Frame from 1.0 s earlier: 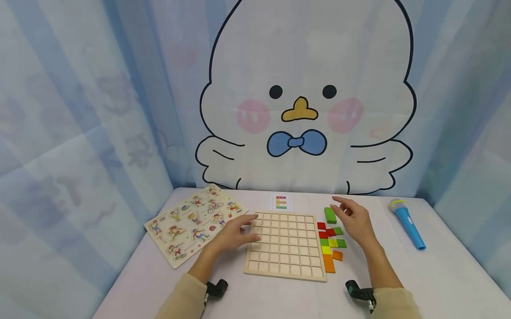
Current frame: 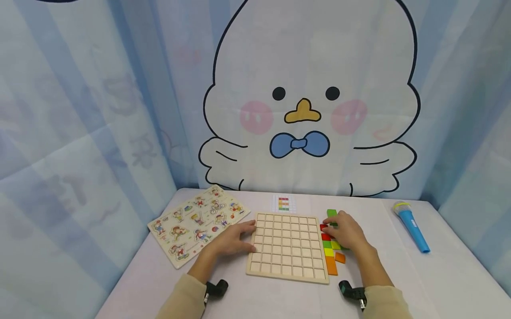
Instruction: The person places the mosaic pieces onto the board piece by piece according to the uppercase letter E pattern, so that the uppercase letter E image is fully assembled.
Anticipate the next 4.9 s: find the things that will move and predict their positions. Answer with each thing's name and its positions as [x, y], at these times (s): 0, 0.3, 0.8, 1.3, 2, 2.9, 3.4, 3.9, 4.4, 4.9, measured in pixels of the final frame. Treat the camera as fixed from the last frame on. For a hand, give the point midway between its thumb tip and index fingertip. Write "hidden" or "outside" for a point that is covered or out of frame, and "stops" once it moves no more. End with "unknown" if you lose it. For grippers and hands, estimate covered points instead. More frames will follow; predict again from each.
red square tile: [323, 227] [323, 227] [324, 226] [325, 225] [315, 218] [291, 213] [280, 222] [278, 224] stops
right hand: [322, 226] [322, 226] [323, 226] [322, 224] [315, 216] [292, 211] [280, 220] [278, 223] [279, 224] [287, 218]

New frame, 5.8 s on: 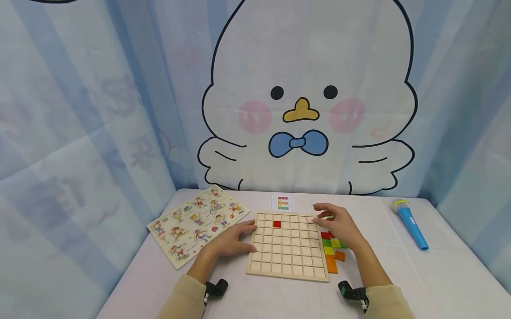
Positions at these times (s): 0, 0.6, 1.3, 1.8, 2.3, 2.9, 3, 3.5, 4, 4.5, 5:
red square tile: [332, 235] [332, 235] [333, 233] [332, 234] [333, 233] [333, 229] [333, 229] [323, 224] [307, 220] [294, 223] [286, 223]
right hand: [313, 212] [330, 218] [331, 230] [330, 231] [330, 231] [331, 230] [331, 229] [323, 220] [309, 218] [295, 221] [287, 222]

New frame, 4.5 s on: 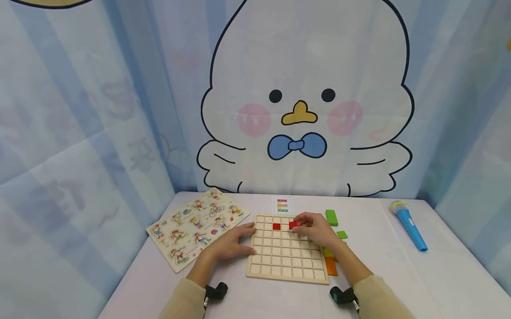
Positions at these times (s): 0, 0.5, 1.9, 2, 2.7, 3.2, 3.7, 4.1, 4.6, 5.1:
right hand: [294, 223] [287, 224] [287, 226] [288, 225] [308, 214] [320, 214] [323, 225] [324, 234] stops

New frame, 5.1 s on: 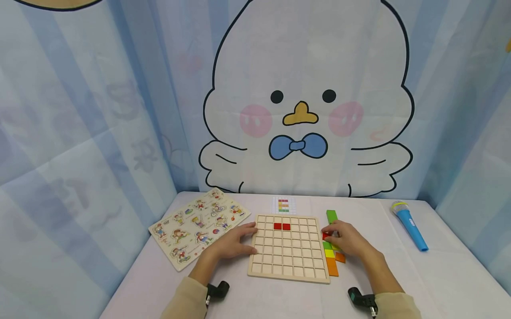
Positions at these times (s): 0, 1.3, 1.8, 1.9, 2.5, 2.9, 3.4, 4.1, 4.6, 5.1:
red square tile: [326, 235] [309, 218] [298, 225] stops
right hand: [323, 235] [310, 217] [299, 224] [298, 224] [297, 225] [306, 218] [316, 221] [330, 240] stops

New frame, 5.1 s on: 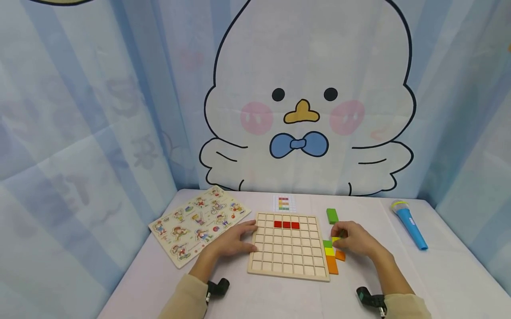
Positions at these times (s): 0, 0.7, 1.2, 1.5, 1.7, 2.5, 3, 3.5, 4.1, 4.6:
yellow square tile: [335, 239] [323, 229] [306, 221] [297, 218] [288, 219] [279, 228] stops
right hand: [332, 240] [325, 225] [308, 220] [300, 217] [291, 219] [281, 227] [280, 230] [280, 230] [294, 227] [312, 227]

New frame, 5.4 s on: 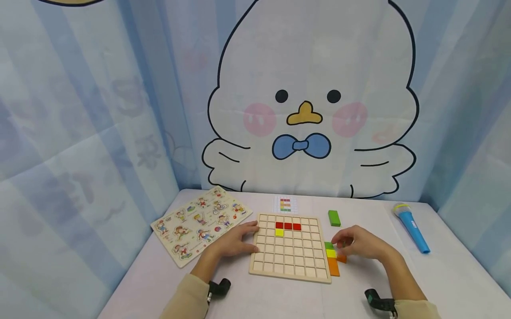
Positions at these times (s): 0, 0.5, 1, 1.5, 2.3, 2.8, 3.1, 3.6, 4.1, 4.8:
orange square tile: [342, 258] [341, 256] [341, 255] [337, 243] [314, 230] [295, 227] [287, 226] [281, 234] [280, 239] [279, 239]
right hand: [334, 248] [340, 256] [340, 255] [335, 241] [315, 228] [297, 226] [289, 227] [283, 234] [282, 239] [281, 240]

